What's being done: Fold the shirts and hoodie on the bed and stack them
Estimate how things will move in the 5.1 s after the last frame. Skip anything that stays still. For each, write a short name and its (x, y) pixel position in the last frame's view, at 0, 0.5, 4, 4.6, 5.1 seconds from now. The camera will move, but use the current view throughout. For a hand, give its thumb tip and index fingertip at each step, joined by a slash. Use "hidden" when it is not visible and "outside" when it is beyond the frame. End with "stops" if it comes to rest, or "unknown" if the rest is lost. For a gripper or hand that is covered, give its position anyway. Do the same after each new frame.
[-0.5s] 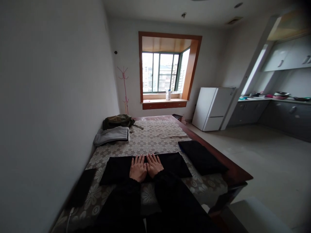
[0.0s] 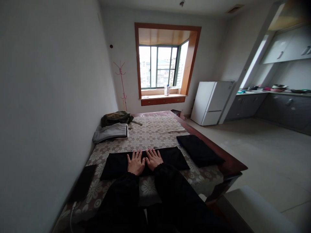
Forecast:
black garment with white trim: (145, 162) (145, 162) (138, 169) (141, 167) (144, 166)
left hand: (143, 159)/(142, 151) (123, 158)/(121, 153) (103, 187)/(98, 179) unknown
right hand: (146, 158)/(147, 150) (167, 154)/(168, 148) unknown

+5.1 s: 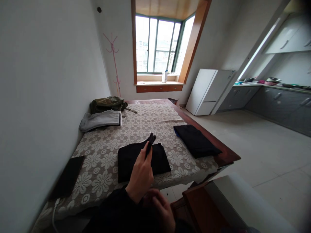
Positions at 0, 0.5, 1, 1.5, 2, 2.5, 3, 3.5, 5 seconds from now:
black garment with white trim: (138, 161) (140, 161) (144, 161) stops
left hand: (145, 166)/(152, 145) (148, 184)/(165, 173) (121, 183)/(127, 171) (124, 179)/(128, 171) (123, 180)/(129, 172) (123, 179)/(128, 175) (120, 182)/(123, 181) (120, 183)/(121, 184) (121, 182)/(121, 181)
right hand: (153, 200)/(147, 194) (161, 161)/(159, 147) (163, 165)/(156, 148) (164, 165)/(158, 147) stops

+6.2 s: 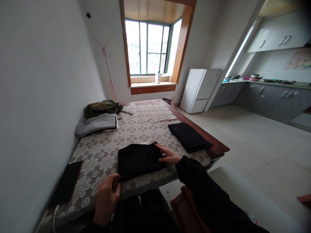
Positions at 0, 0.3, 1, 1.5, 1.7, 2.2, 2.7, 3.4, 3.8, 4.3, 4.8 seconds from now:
left hand: (118, 182)/(119, 179) (118, 182)/(123, 176) (134, 161)/(133, 152) (136, 159)/(134, 147) (132, 158)/(132, 147) (132, 155)/(131, 146) (133, 156)/(130, 146) (129, 165)/(129, 154) (132, 157)/(132, 147) (131, 160)/(135, 150) (130, 164)/(134, 153)
right hand: (160, 162)/(154, 144) (161, 162)/(155, 144) (161, 162)/(156, 144) (141, 154)/(136, 143) (136, 156)/(135, 146) stops

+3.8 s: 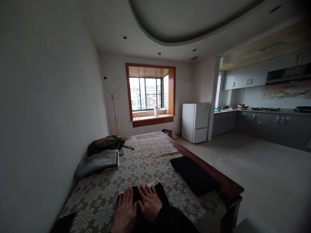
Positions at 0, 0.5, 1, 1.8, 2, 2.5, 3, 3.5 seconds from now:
left hand: (133, 205)/(133, 191) (132, 209)/(136, 194) (130, 216)/(135, 199) (127, 216)/(134, 198) (127, 216)/(134, 198) (126, 215)/(129, 199) (118, 228)/(117, 210) outside/(122, 225)
right hand: (137, 203)/(137, 187) (138, 204)/(137, 188) (138, 204)/(137, 188) (135, 221)/(132, 195) (135, 223)/(131, 195) (131, 216)/(130, 197) outside/(132, 195) outside/(132, 196)

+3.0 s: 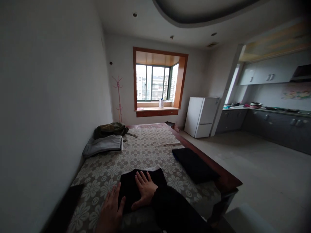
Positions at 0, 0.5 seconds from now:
left hand: (121, 200)/(120, 186) (123, 207)/(125, 198)

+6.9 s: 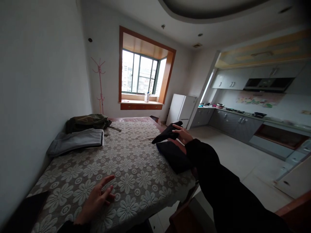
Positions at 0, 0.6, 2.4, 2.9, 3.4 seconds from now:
black garment with white trim: (168, 133) (174, 147) hidden (170, 151) (170, 151)
right hand: (172, 132)/(172, 125) (178, 141)/(180, 135) unknown

